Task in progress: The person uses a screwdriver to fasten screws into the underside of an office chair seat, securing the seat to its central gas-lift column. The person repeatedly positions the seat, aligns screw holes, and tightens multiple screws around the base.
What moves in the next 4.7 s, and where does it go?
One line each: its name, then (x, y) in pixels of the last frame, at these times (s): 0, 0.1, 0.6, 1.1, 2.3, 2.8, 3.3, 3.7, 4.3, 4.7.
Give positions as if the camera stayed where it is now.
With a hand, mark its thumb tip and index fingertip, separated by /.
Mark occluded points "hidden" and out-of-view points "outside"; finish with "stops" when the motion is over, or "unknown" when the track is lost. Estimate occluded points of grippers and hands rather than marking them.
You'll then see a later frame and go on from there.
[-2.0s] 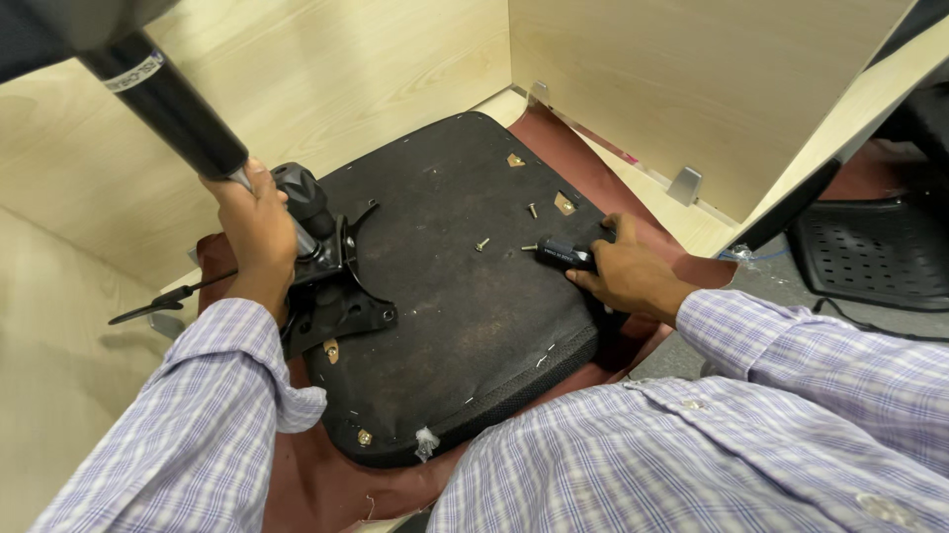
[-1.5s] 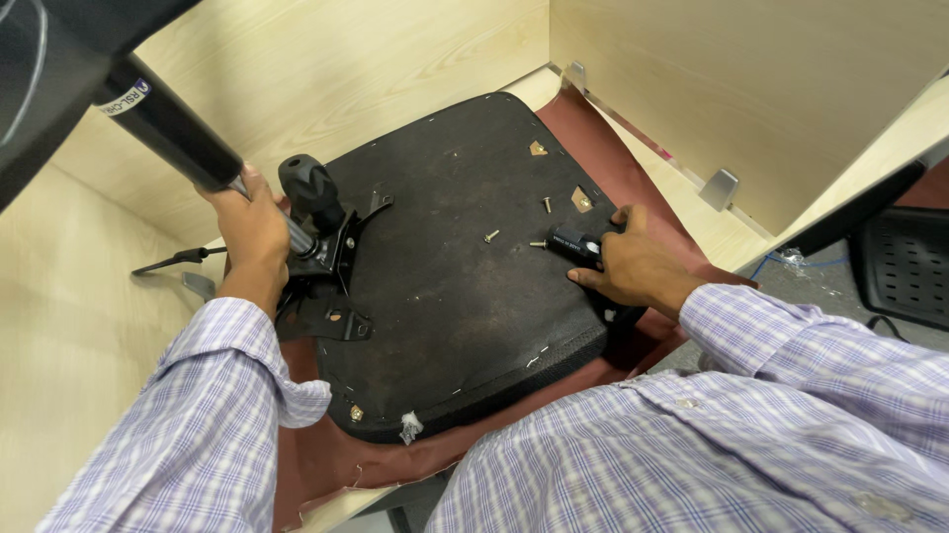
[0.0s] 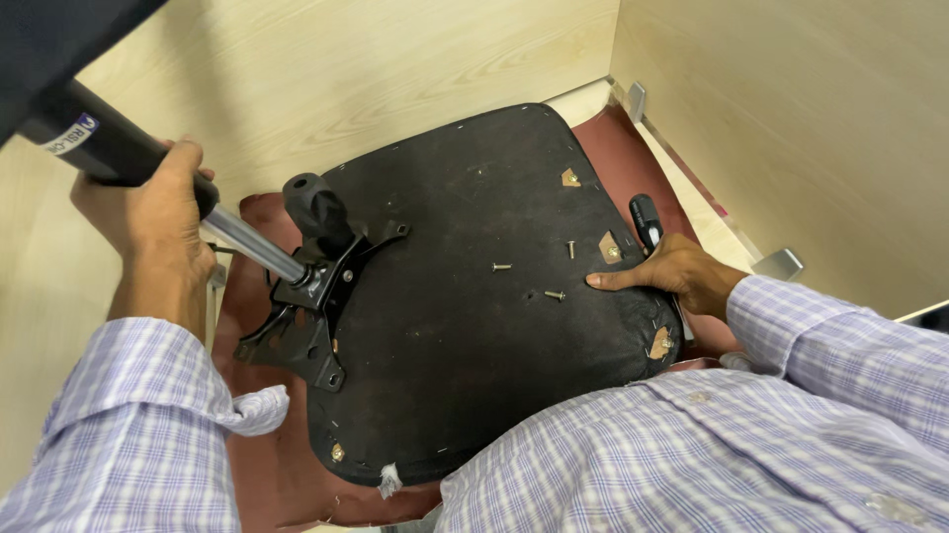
black office chair seat: (482, 289) (480, 286) (511, 272) (534, 273) (502, 288) (512, 294) (512, 294) (481, 283) (450, 277) (490, 287)
gas-lift column with mounting plate: (301, 277) (302, 272) (288, 287) (255, 304) (366, 233) (452, 190) (430, 189) stops
black-handled screwdriver: (648, 225) (645, 228) (679, 229) (709, 229) (640, 209) (631, 236) (448, 278) (397, 296) (373, 318) (359, 315)
left hand: (191, 140)/(171, 148) (198, 142)/(174, 149) (189, 159)/(163, 167) (141, 172)/(123, 182) (296, 76)/(242, 77) (452, 9)/(405, 28) (348, 278)/(350, 271) (343, 249)/(342, 232) (363, 239)/(363, 225) (356, 235)/(354, 224)
right hand: (600, 285)/(621, 282) (599, 280)/(612, 278) (642, 265)/(652, 270) (675, 271)/(683, 260) (618, 272)/(654, 254) (624, 289)/(664, 269) (466, 301)/(474, 291) (410, 319)/(408, 297) (390, 347)/(390, 309) (374, 375)/(397, 324)

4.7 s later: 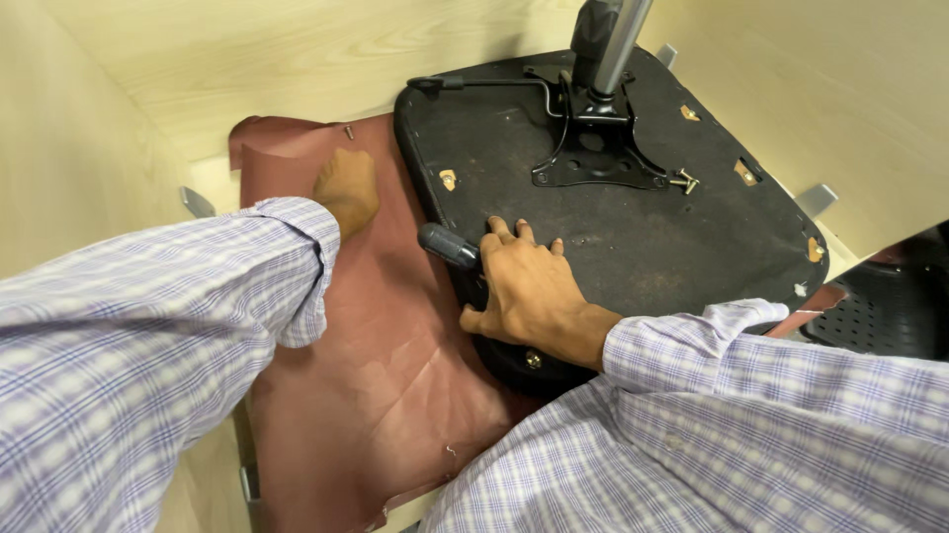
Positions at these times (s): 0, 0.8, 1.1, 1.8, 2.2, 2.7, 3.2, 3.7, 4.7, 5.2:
black office chair seat: (608, 215) (599, 201) (608, 205) (589, 213) stops
gas-lift column with mounting plate: (601, 95) (601, 95) (601, 95) (601, 95) (601, 95) (582, 122) (579, 133) stops
black-handled screwdriver: (451, 247) (478, 243) (480, 249) (701, 196) (681, 183) (673, 156) (629, 171) (665, 156) (624, 171) (642, 161)
small metal screw: (350, 132) (318, 132) hidden hidden hidden hidden hidden hidden hidden hidden
left hand: (365, 189)/(358, 179) (365, 173)/(355, 170) (379, 196)/(368, 195) (381, 268)/(361, 260) (547, 226)/(532, 228) (556, 222)/(500, 171) (553, 224)/(523, 199) (540, 229)/(518, 208) (521, 224)/(527, 214) (529, 225)/(532, 217)
right hand: (473, 319)/(497, 259) (492, 313)/(513, 211) (486, 311)/(512, 229) (669, 210)/(669, 222) (652, 206)/(642, 228) (654, 188)/(660, 190) (623, 204)/(638, 193) (651, 181)/(665, 174) (635, 194)/(637, 175) (649, 194)/(646, 179)

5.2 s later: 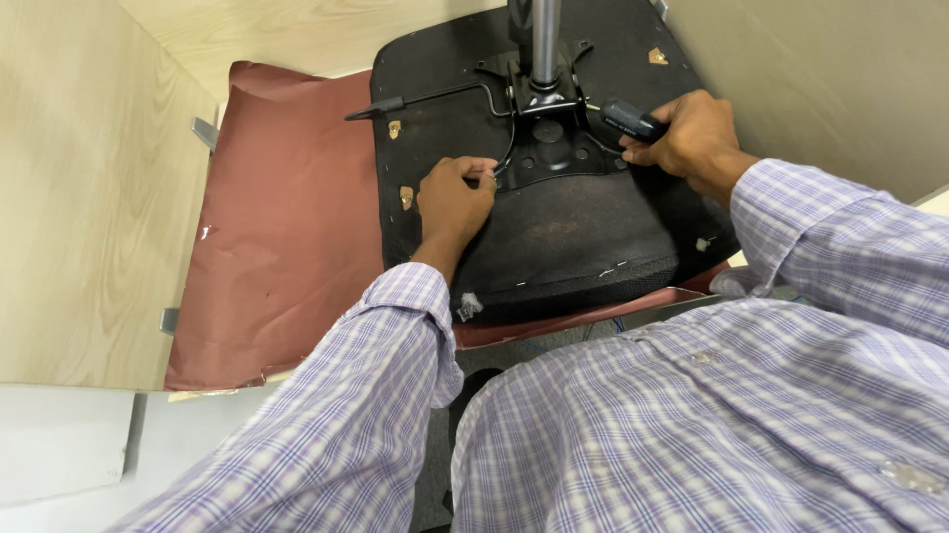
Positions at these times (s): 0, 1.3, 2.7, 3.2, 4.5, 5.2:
black-handled screwdriver: (633, 121) (624, 118) (629, 125) (628, 124) (629, 125) (656, 105)
left hand: (487, 178)/(493, 171) (474, 170)/(473, 169) (482, 178)/(477, 175) (478, 178)/(475, 178) (479, 175)/(475, 177) (460, 165)/(461, 165)
right hand: (633, 160)/(636, 142) (615, 149)/(624, 134) (623, 154)/(632, 141) (620, 151)/(628, 140) (619, 154)/(629, 143) (642, 132)/(652, 121)

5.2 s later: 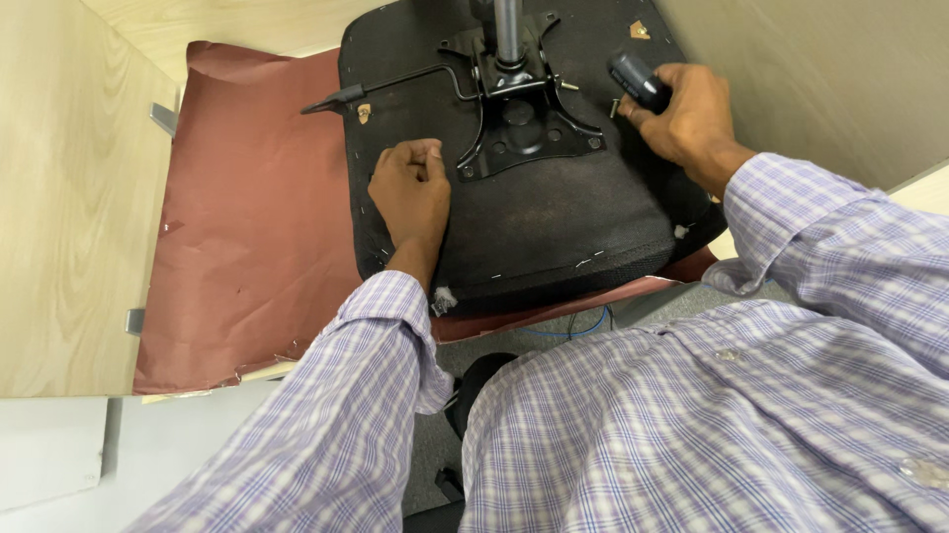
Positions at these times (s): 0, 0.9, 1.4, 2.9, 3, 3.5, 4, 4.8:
black-handled screwdriver: (641, 83) (590, 86) (584, 97) (565, 131) (565, 136) (565, 135) (561, 139) (633, 103)
small metal screw: hidden hidden hidden (446, 177) (441, 175) (449, 176) (458, 178) (464, 168)
left hand: (436, 152)/(437, 152) (444, 172)/(442, 159) (448, 170)/(447, 161) (462, 167)/(441, 153) (455, 164)/(434, 149) (469, 170)/(451, 145) (471, 179)/(428, 134) (468, 171)/(455, 159)
right hand: (626, 112)/(636, 100) (598, 116)/(609, 99) (573, 132)/(593, 118) (550, 161)/(552, 164) (551, 163)/(553, 167) (550, 164)/(548, 165) (551, 168)/(552, 167) (627, 130)/(647, 115)

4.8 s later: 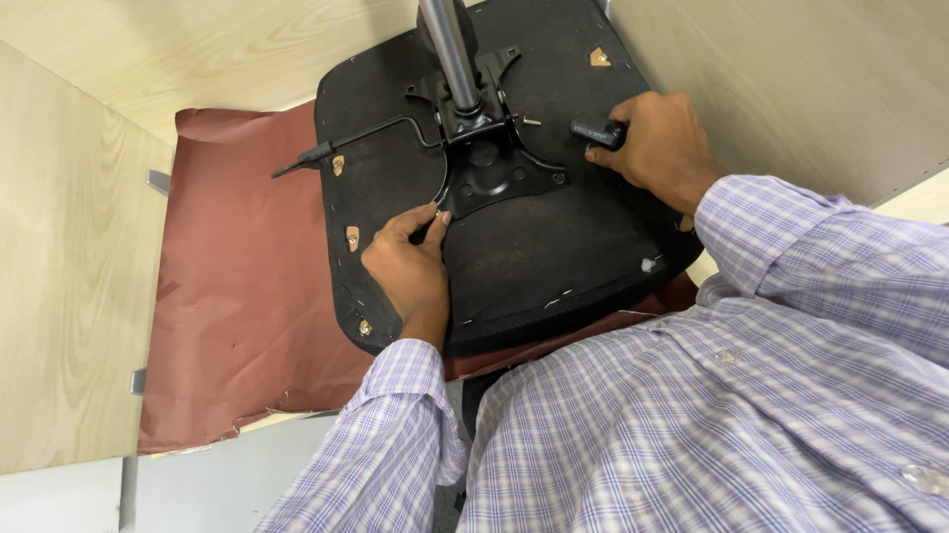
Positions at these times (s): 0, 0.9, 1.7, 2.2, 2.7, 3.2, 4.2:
black-handled screwdriver: (599, 132) (584, 157) (595, 128) (574, 148) (574, 164) (594, 134) (492, 45)
small metal screw: hidden hidden (576, 162) (560, 174) (563, 181) (566, 189) (566, 189)
right hand: (597, 158)/(615, 141) (579, 175)/(587, 160) (581, 158)/(578, 150) (565, 174)/(576, 163) (568, 181)/(583, 175) (580, 164)/(594, 157) (484, 87)/(492, 50)

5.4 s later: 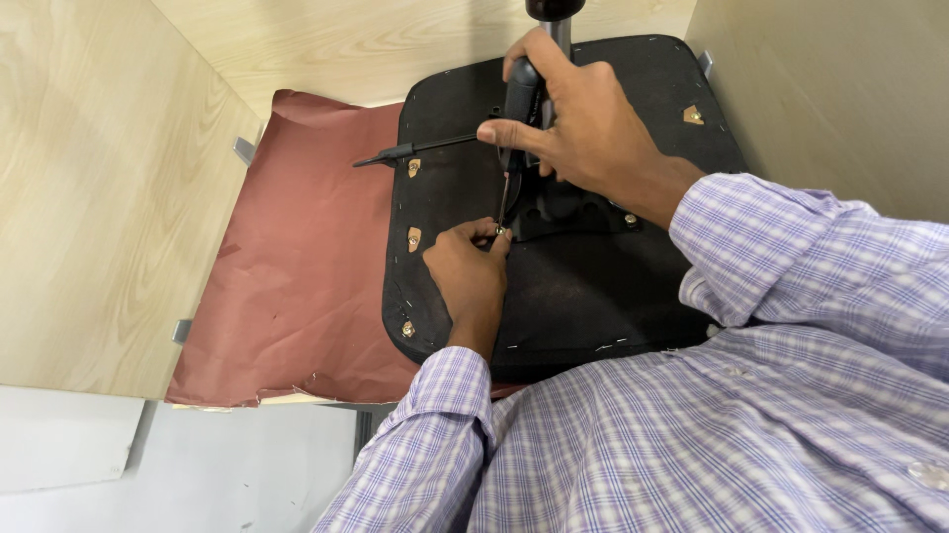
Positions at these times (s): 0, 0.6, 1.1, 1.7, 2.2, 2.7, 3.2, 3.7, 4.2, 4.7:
black-handled screwdriver: (520, 101) (504, 109) (515, 99) (506, 114) (488, 114) (494, 109) (503, 111) (497, 104) (510, 105) (504, 115)
left hand: (507, 233)/(493, 225) (517, 235)/(494, 231) (512, 242)/(491, 219) (515, 241)/(487, 223) (515, 240)/(491, 225) (511, 234)/(477, 211) (516, 237)/(467, 209) (511, 236)/(473, 205) (510, 239)/(463, 203) (512, 238)/(470, 202)
right hand: (489, 126)/(511, 79) (475, 128)/(496, 98) (494, 122)/(490, 85) (474, 150)/(477, 86) (481, 130)/(469, 84) (494, 118)/(466, 74) (490, 127)/(479, 81) (494, 114)/(476, 76) (486, 126)/(489, 91) (482, 136)/(508, 80)

